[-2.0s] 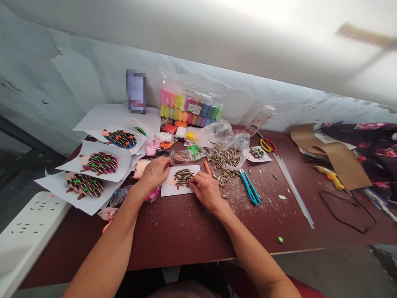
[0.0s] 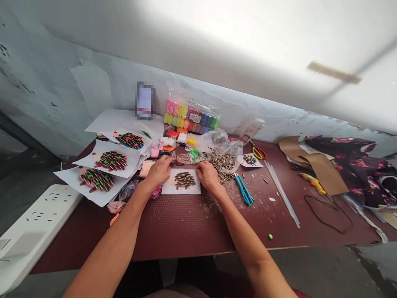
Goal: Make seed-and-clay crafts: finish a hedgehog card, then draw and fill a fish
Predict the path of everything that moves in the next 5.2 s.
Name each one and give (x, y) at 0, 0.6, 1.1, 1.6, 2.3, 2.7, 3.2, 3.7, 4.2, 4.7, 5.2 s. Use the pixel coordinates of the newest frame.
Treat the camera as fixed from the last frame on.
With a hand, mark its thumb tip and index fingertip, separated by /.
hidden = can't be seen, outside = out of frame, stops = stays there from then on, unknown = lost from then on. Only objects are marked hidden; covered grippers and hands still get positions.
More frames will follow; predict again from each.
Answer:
clear plastic bag of green clay: (194, 155) (194, 155) (194, 155) (194, 155) (190, 145) (179, 151) (177, 159) (179, 162) (179, 162) (176, 160) (175, 161)
left hand: (167, 166)/(176, 159) (169, 166)/(176, 161) (169, 165)/(175, 162) (169, 165)/(175, 164) (179, 158)/(179, 154) (173, 151)/(175, 147) (180, 159)/(178, 158) (182, 163)/(181, 162) (183, 163)/(181, 164) (180, 160)/(177, 158) (182, 163)/(179, 160)
right hand: (198, 169)/(196, 170) (200, 167)/(197, 168) (201, 167)/(196, 165) (203, 165)/(197, 165) (195, 150)/(195, 148) (185, 160)/(187, 160) (188, 160)/(186, 162) (190, 165)/(188, 166) (187, 163)/(188, 167) (185, 164)/(184, 165) (184, 165)/(180, 164)

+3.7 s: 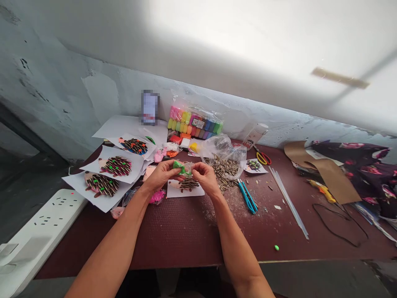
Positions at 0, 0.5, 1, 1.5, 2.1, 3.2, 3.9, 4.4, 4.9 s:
left hand: (185, 169)/(183, 168) (186, 169)/(183, 169) (182, 166)/(180, 164) (185, 169)/(181, 166) (185, 169)/(181, 167) (181, 166)/(177, 163) stops
right hand: (192, 171)/(190, 172) (189, 169)/(191, 173) (188, 170)/(187, 170) (186, 171)/(183, 170) (188, 169)/(184, 170) (192, 165)/(190, 165) (192, 166)/(191, 162) (190, 166)/(195, 173) (192, 167)/(195, 173)

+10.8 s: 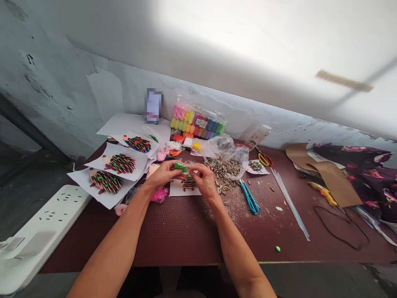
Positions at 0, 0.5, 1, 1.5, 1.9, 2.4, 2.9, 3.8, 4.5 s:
left hand: (188, 172)/(185, 168) (190, 170)/(184, 169) (190, 171)/(185, 170) (186, 164)/(177, 163) stops
right hand: (189, 171)/(186, 171) (187, 173)/(184, 171) (188, 171)/(186, 175) (203, 165)/(200, 162) (198, 168)/(196, 169) (202, 167)/(205, 180) (199, 170)/(200, 178) (199, 173)/(196, 172) (197, 174)/(195, 176)

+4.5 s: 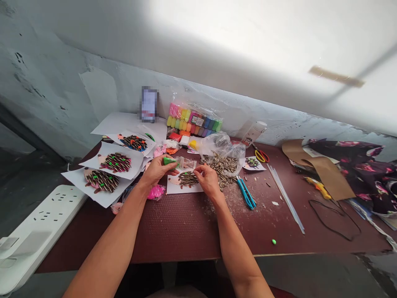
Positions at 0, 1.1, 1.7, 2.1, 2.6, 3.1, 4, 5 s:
clear plastic bag of green clay: (175, 161) (175, 162) (176, 163) (176, 163) (176, 163) (175, 163) (177, 164) (181, 167)
left hand: (181, 163)/(174, 161) (181, 163)/(174, 162) (182, 164)/(175, 162) (183, 164)/(176, 162) (183, 164)/(175, 162) (183, 163)/(175, 162) (183, 165)/(176, 163) (186, 169)/(182, 168)

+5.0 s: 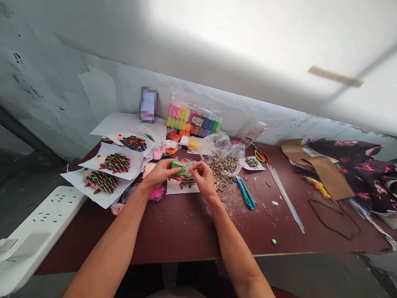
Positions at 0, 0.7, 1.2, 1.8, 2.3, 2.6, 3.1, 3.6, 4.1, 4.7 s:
left hand: (186, 169)/(182, 168) (188, 169)/(181, 168) (189, 171)/(181, 170) (182, 162)/(175, 161) stops
right hand: (190, 168)/(190, 170) (184, 173)/(183, 173) (184, 174)/(183, 175) (188, 166)/(187, 168) (193, 168)/(189, 165) (193, 169)/(189, 169) (192, 166)/(195, 171) (193, 168)/(190, 167) (192, 169)/(192, 171) (189, 174)/(188, 173)

